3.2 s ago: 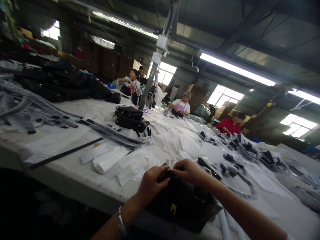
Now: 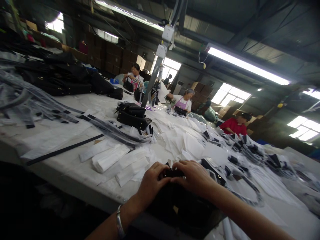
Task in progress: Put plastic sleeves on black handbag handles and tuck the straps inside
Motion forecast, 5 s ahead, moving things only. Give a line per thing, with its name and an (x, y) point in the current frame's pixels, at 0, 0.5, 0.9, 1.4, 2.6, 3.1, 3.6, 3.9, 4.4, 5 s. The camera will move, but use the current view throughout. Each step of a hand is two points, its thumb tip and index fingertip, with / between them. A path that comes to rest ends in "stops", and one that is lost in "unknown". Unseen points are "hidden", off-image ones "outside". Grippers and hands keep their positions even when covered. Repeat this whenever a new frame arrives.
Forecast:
black handbag: (185, 205) (184, 209) (183, 206) (180, 207) (180, 210) (180, 212) (178, 208) (176, 204) (178, 202) (186, 213)
left hand: (172, 179)/(171, 172) (167, 179)/(163, 182) (129, 177)/(125, 182) (160, 179)/(163, 173) (164, 183)/(164, 182) (163, 187)/(164, 186) (163, 185)/(164, 184) (163, 184)/(161, 178) (165, 185)/(160, 181) (167, 187)/(163, 182)
right hand: (173, 178)/(173, 171) (177, 188)/(171, 181) (186, 185)/(182, 178) (186, 177)/(182, 172) (167, 188)/(166, 182) (166, 189)/(166, 184) (167, 187)/(167, 189) (166, 185)/(166, 183) (167, 189)/(168, 186) (169, 189)/(166, 184)

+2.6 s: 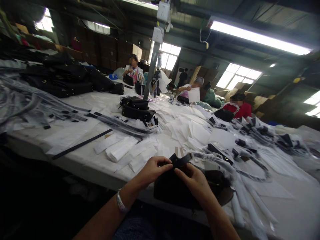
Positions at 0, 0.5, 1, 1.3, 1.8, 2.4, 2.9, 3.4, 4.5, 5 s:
black handbag: (189, 187) (189, 188) (187, 186) (185, 182) (187, 181) (195, 190) (204, 193) (209, 198) (199, 185) (195, 174)
left hand: (173, 166)/(173, 166) (173, 169)/(173, 168) (172, 168)/(173, 167) (172, 167)/(170, 162) (174, 168)/(168, 164) (176, 169)/(172, 166) (175, 165)/(173, 162) (217, 154)/(208, 154) (190, 158)/(188, 153) (175, 191)/(174, 188)
right hand: (175, 170)/(174, 165) (175, 170)/(175, 167) (176, 169)/(176, 171) (175, 168)/(175, 166) (176, 171)/(176, 169) (177, 170)/(174, 167) (185, 177)/(179, 167) (209, 179)/(197, 168) (227, 150)/(219, 149) (181, 193)/(177, 186)

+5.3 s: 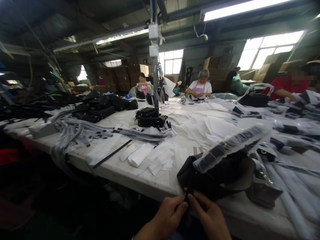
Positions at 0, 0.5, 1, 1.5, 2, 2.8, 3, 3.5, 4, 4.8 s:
clear plastic sleeve: hidden (155, 159) (165, 165) (177, 201) (169, 215) (170, 226) (172, 233) (174, 231) (178, 221) (183, 218)
left hand: (183, 198)/(186, 210) (153, 154)/(151, 154) (162, 167)/(159, 164) (186, 199)/(183, 186) (174, 203)/(170, 201) (177, 210)/(174, 204) (180, 211)/(177, 204) (182, 210)/(179, 202) (186, 201)/(185, 196) (189, 200)/(186, 200)
right hand: (189, 197)/(185, 193) (192, 196)/(188, 202) (191, 197)/(183, 192) (191, 201)/(184, 196) (193, 196)/(191, 205) (189, 194)/(187, 197) (192, 193)/(189, 194) (191, 194)/(188, 199) (193, 194)/(190, 193) (195, 193)/(192, 190)

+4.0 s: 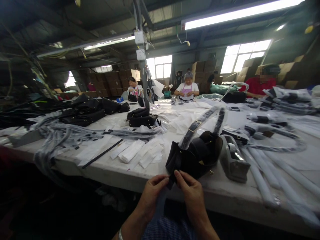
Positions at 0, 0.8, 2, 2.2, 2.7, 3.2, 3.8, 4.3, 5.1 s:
black handbag: (195, 156) (192, 155) (191, 156) (192, 156) (195, 153) (195, 152) (200, 167) (200, 163) (196, 163)
clear plastic sleeve: (163, 199) (166, 195) (170, 195) (169, 191) (170, 169) (170, 169) (176, 192) (176, 190) (176, 187)
left hand: (169, 180)/(170, 178) (172, 179)/(170, 181) (176, 183)/(174, 178) (175, 174)/(172, 171) (176, 151)/(174, 149) (174, 150)/(173, 148) (180, 169)/(176, 166) (176, 164)/(176, 162) (176, 176)/(177, 176)
right hand: (175, 173)/(174, 174) (177, 172)/(176, 172) (178, 171)/(178, 170) (177, 172)/(176, 169) (175, 159)/(174, 162) (177, 158)/(176, 164) (211, 178)/(208, 174) (182, 173)/(181, 176) (177, 172)/(179, 179)

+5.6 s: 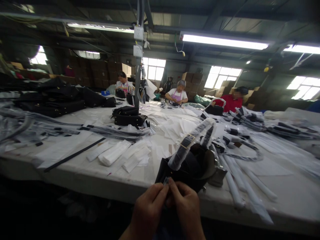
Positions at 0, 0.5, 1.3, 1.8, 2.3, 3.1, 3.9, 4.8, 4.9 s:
clear plastic sleeve: (165, 197) (158, 204) (169, 184) hidden hidden (167, 192) (168, 194) (167, 197) (169, 191)
left hand: (164, 194)/(172, 185) (150, 198)/(152, 197) (173, 187)/(167, 183) unknown
right hand: (169, 179)/(167, 194) (170, 179)/(168, 192) (230, 171)/(228, 167) (227, 160)/(223, 162) (223, 176)/(222, 179) (173, 186)/(172, 198) (172, 190)/(169, 196) (171, 181)/(159, 189) (172, 190)/(162, 189)

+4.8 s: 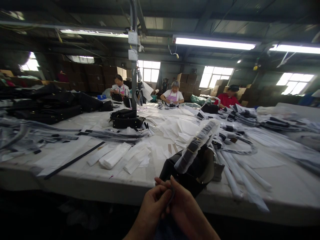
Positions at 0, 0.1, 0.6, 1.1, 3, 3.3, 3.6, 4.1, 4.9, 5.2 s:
black handbag: (189, 172) (188, 172) (186, 174) (184, 141) hidden (183, 160) stops
clear plastic sleeve: (170, 193) (171, 188) (172, 190) (143, 130) hidden hidden hidden hidden hidden hidden
clear plastic sleeve: hidden hidden hidden hidden (129, 151) (132, 150) (134, 152) (155, 189) (134, 219) (131, 225)
left hand: (172, 189)/(172, 201) (171, 187)/(171, 197) (173, 181)/(175, 192) (144, 157)/(138, 146) (128, 150)/(126, 145) (129, 146)/(128, 147) (132, 146)/(133, 148) (160, 181)/(161, 183) (143, 202)/(141, 202) (143, 202)/(141, 200)
right hand: (172, 178)/(161, 186) (173, 185)/(164, 186) (213, 114)/(202, 120) (205, 62)/(198, 83) unknown

